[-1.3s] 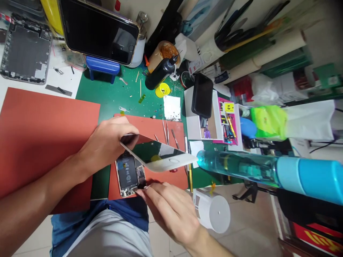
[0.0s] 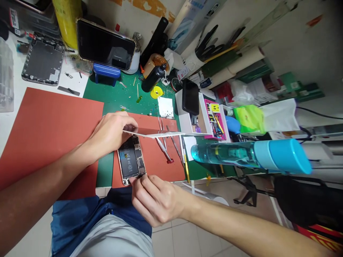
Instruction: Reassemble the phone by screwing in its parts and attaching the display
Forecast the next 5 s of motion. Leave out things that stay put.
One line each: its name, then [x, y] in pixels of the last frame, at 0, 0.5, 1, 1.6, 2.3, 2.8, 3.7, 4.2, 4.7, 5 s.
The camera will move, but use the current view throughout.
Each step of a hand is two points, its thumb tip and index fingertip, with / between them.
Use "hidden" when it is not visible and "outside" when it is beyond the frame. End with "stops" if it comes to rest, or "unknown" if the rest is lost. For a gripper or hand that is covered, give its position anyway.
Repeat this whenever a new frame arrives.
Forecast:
left hand: [128, 132]/[135, 134] [126, 132]/[135, 134] [126, 131]/[134, 134] [127, 130]/[134, 134] [133, 129]/[136, 130] [132, 129]/[136, 130] [132, 130]/[136, 133] [135, 129]/[132, 136] [130, 130]/[131, 137] [131, 130]/[131, 136]
right hand: [133, 187]/[137, 190] [134, 184]/[137, 189] [134, 182]/[137, 184] [135, 178]/[136, 182] [133, 190]/[134, 187] [132, 192]/[133, 189] [133, 197]/[127, 184] [155, 162]/[152, 161] [136, 159]/[144, 162] [135, 158]/[144, 162]

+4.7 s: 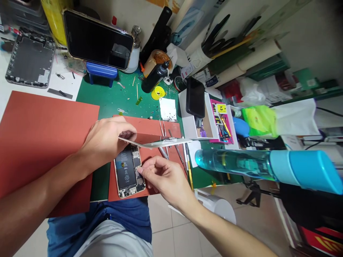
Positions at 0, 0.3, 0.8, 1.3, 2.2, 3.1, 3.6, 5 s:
white phone display panel: [151, 143] [151, 144] [152, 144] [151, 145] [150, 148] [146, 131] [127, 127] [119, 135]
right hand: [134, 170]/[143, 172] [133, 169]/[143, 173] [133, 170]/[144, 173] [136, 168]/[150, 184] [156, 162]/[160, 159] [170, 126]/[164, 128] [156, 174]/[143, 173] [157, 172]/[152, 169]

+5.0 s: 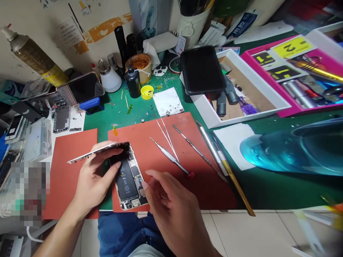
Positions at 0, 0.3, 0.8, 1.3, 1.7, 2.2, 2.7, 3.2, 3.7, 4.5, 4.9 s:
white phone display panel: [100, 152] [114, 166] [123, 171] [128, 171] [131, 170] [133, 169] [136, 168] [134, 169] [130, 169] [134, 168] [127, 165]
left hand: [118, 162]/[121, 151] [126, 172]/[118, 150] [130, 181]/[119, 153] [130, 179]/[126, 162] [130, 179]/[132, 170] [132, 178]/[134, 170] [128, 174]/[134, 171] [131, 176]/[133, 168] [130, 178]/[128, 160] [127, 174]/[132, 165] [120, 170]/[123, 156]
right hand: [147, 182]/[143, 178] [142, 178]/[141, 182] [137, 177]/[141, 186] [141, 184]/[143, 187] [141, 182]/[143, 185] [141, 183]/[143, 185] [142, 184]/[148, 187] [143, 184]/[148, 187] [140, 180]/[147, 188] [140, 186]/[146, 186] [132, 181]/[142, 183]

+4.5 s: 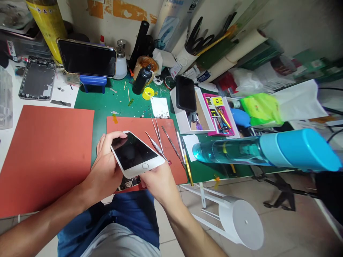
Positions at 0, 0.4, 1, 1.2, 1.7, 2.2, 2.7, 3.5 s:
white phone display panel: [134, 153] [132, 150] [132, 143] [133, 145] [130, 144] [127, 151] [117, 144] [124, 139]
left hand: [127, 159]/[133, 151] [122, 155]/[129, 141] [115, 147]/[127, 139] [114, 148]/[128, 139] [115, 147]/[127, 142] [119, 154]/[130, 144] [106, 166]/[120, 155] [123, 161]/[129, 147]
right hand: [137, 169]/[144, 169] [132, 165]/[139, 167] [128, 165]/[136, 166] [129, 165]/[137, 166] [129, 163]/[137, 166] [109, 173]/[139, 145] [126, 139]/[128, 130] [129, 138]/[129, 131]

